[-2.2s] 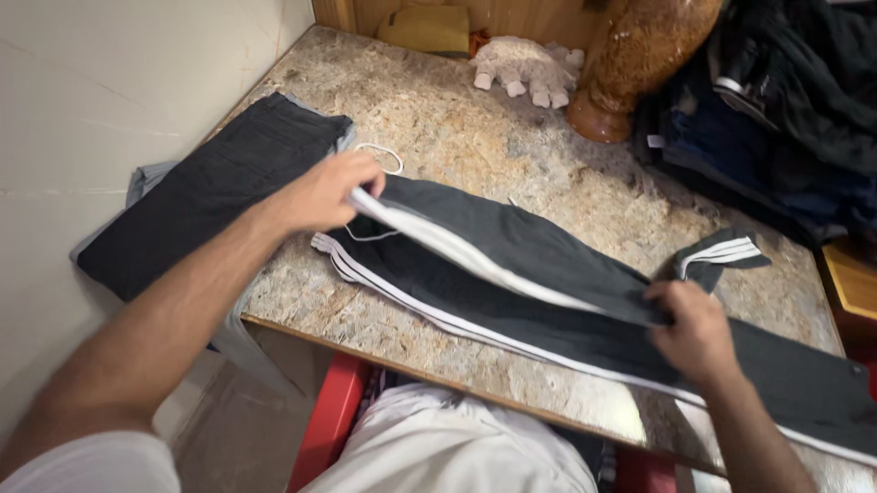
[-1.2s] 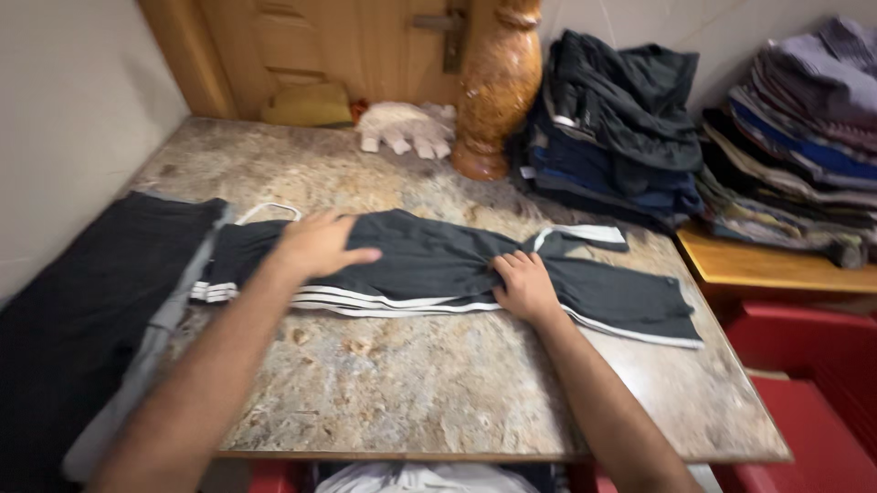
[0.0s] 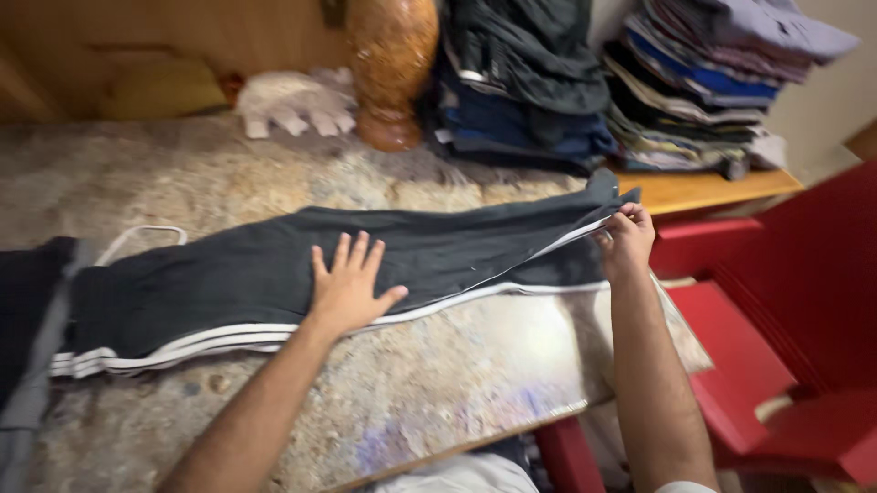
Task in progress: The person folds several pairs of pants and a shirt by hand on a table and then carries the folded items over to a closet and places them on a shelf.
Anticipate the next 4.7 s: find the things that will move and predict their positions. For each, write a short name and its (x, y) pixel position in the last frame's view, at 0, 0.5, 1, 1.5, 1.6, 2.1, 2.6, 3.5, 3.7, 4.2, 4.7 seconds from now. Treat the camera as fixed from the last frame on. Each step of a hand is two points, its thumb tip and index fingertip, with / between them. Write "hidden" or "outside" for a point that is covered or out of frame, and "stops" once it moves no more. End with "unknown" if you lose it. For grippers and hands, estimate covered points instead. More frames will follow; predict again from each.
dark track pants with white stripes: (397, 260) (402, 269) (393, 262) (384, 259) (388, 263) (394, 262) (415, 263) (462, 249) (435, 255) (383, 256) (393, 250)
left hand: (403, 293)/(376, 241) (402, 304)/(380, 248) (402, 301)/(381, 246) (402, 298)/(378, 245) (402, 298)/(378, 246) (400, 306)/(378, 247) (421, 303)/(398, 246) (470, 280)/(446, 232) (427, 284)/(407, 239) (392, 303)/(365, 257) (397, 301)/(370, 253)
right hand: (608, 218)/(622, 210) (652, 229)/(662, 207) (616, 246)/(627, 240) (603, 250)/(622, 247) (605, 251)/(607, 241) (591, 255)/(596, 231) (618, 249)/(636, 243) (669, 180)/(663, 174) (604, 166)/(600, 157) (439, 221)/(437, 207) (453, 269)/(458, 228)

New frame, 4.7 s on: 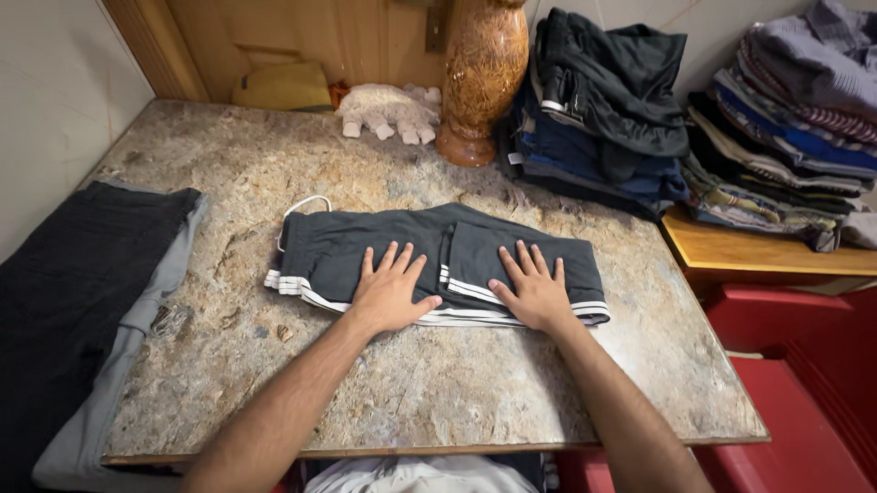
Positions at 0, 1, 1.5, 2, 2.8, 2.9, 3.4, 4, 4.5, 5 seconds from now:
dark track pants with white stripes: (441, 256) (490, 256) (517, 258) (417, 256) (414, 243) (429, 248) (450, 257) (474, 253) (496, 251) (694, 156)
left hand: (437, 303)/(419, 256) (489, 295)/(469, 252) (419, 234)/(417, 219) (337, 218)/(351, 219) (371, 258)/(387, 240) (352, 259)/(383, 243) (346, 294)/(388, 263) (393, 211)/(403, 217) (423, 263)/(421, 212) (557, 223)/(581, 182)
right hand: (493, 285)/(505, 248) (619, 274)/(644, 274) (655, 231)/(644, 235) (408, 200)/(412, 178) (425, 254)/(431, 225) (478, 243)/(467, 222) (526, 289)/(500, 265) (548, 213)/(535, 211) (530, 285)/(531, 240) (697, 272)/(700, 228)

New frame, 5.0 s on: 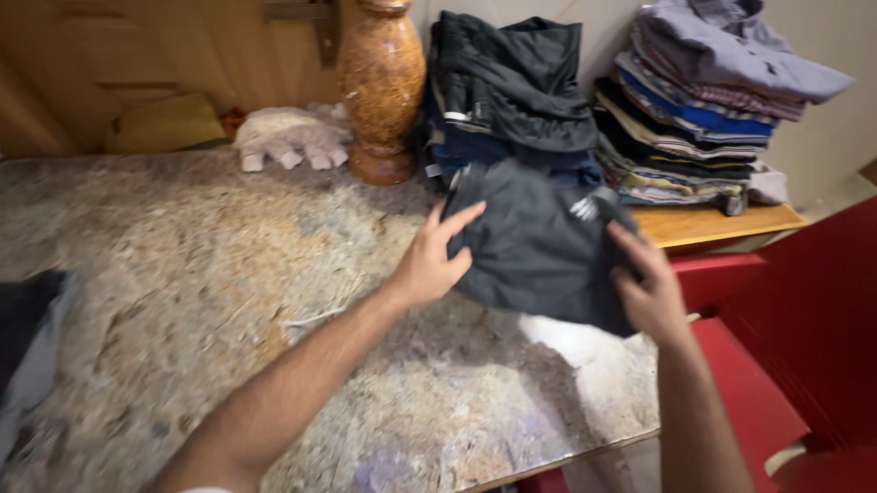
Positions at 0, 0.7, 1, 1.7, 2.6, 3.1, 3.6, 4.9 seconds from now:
dark track pants with white stripes: (537, 246) (520, 55) (520, 62) (485, 93) stops
black jeans: (22, 322) (22, 322) (22, 322) (22, 322) outside outside (272, 390) (184, 431)
gray cargo pants: (33, 373) (33, 373) (33, 373) (33, 373) (33, 373) (33, 373) (33, 373) outside
left hand: (466, 250)/(482, 204) (499, 91)/(486, 65) (498, 102)/(481, 53) (197, 322)/(177, 300) outside (217, 219)/(200, 213) (297, 209)/(265, 205) (54, 361)/outside
right hand: (616, 273)/(611, 228) (523, 122)/(535, 93) (522, 132)/(546, 102) (330, 292)/(327, 258) (284, 305)/(281, 269) (292, 283)/(273, 258) (370, 236)/(344, 239) (262, 326)/(291, 260)

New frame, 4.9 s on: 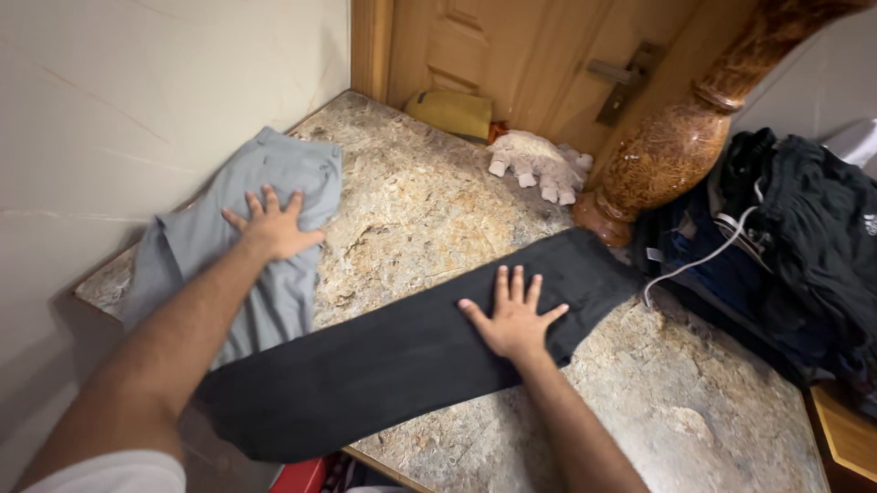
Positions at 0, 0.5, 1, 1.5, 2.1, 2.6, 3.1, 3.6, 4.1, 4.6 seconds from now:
black jeans: (425, 349) (438, 354) (402, 330) (448, 310) (544, 302) (557, 321) (551, 370) (540, 353) (480, 320) (469, 309)
gray cargo pants: (240, 253) (178, 223) (219, 238) stops
left hand: (324, 238)/(295, 192) (298, 217)/(298, 175) (430, 256)/(443, 229) (461, 254)/(495, 236) (467, 283)/(466, 255) (463, 330)/(463, 324) (409, 264)/(423, 260) (513, 293)/(505, 242) (449, 288)/(437, 240) (419, 289)/(408, 238)
right hand: (461, 305)/(506, 269) (486, 299)/(515, 255) (425, 297)/(453, 247) (437, 379)/(440, 327) (544, 327)/(559, 302) (673, 428)/(682, 416) outside (666, 345)/(686, 313) (513, 350)/(541, 312) outside

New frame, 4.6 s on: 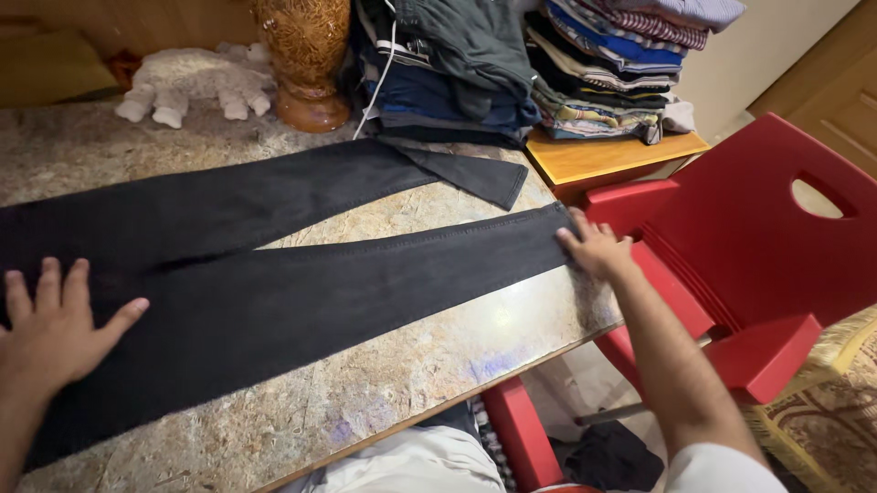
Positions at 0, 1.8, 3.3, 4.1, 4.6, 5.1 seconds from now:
black jeans: (219, 281) (318, 271) (303, 268) (279, 271) (244, 279) (249, 276)
left hand: (140, 304)/(72, 260) outside (140, 295)/(107, 242) (365, 281)/(347, 237) (320, 243)/(307, 216) (342, 265)/(343, 234)

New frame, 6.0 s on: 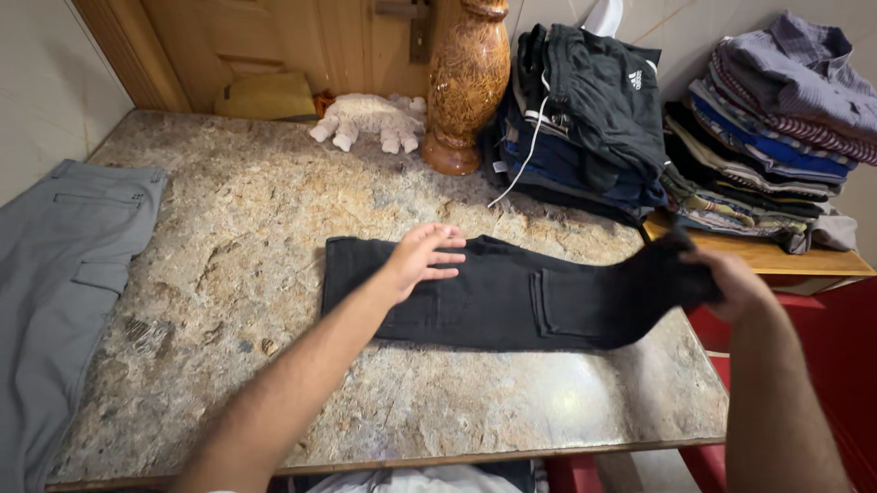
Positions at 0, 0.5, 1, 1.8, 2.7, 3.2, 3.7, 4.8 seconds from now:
black jeans: (507, 294) (425, 286) (411, 281) (423, 289) (459, 274) (466, 261) (499, 267) (599, 82)
left hand: (447, 231)/(459, 233) (380, 195)/(395, 209) (345, 252)/(322, 223) (350, 257)/(312, 235) (383, 260)/(373, 228) (368, 243)/(372, 234) (432, 251)/(433, 218) (584, 84)/(563, 56)
right hand: (678, 253)/(672, 253) (383, 233)/(380, 215) (418, 288)/(432, 244) (497, 290)/(517, 258) (543, 275)/(536, 262) (568, 281)/(566, 274) (568, 306)/(572, 290) (597, 114)/(605, 99)

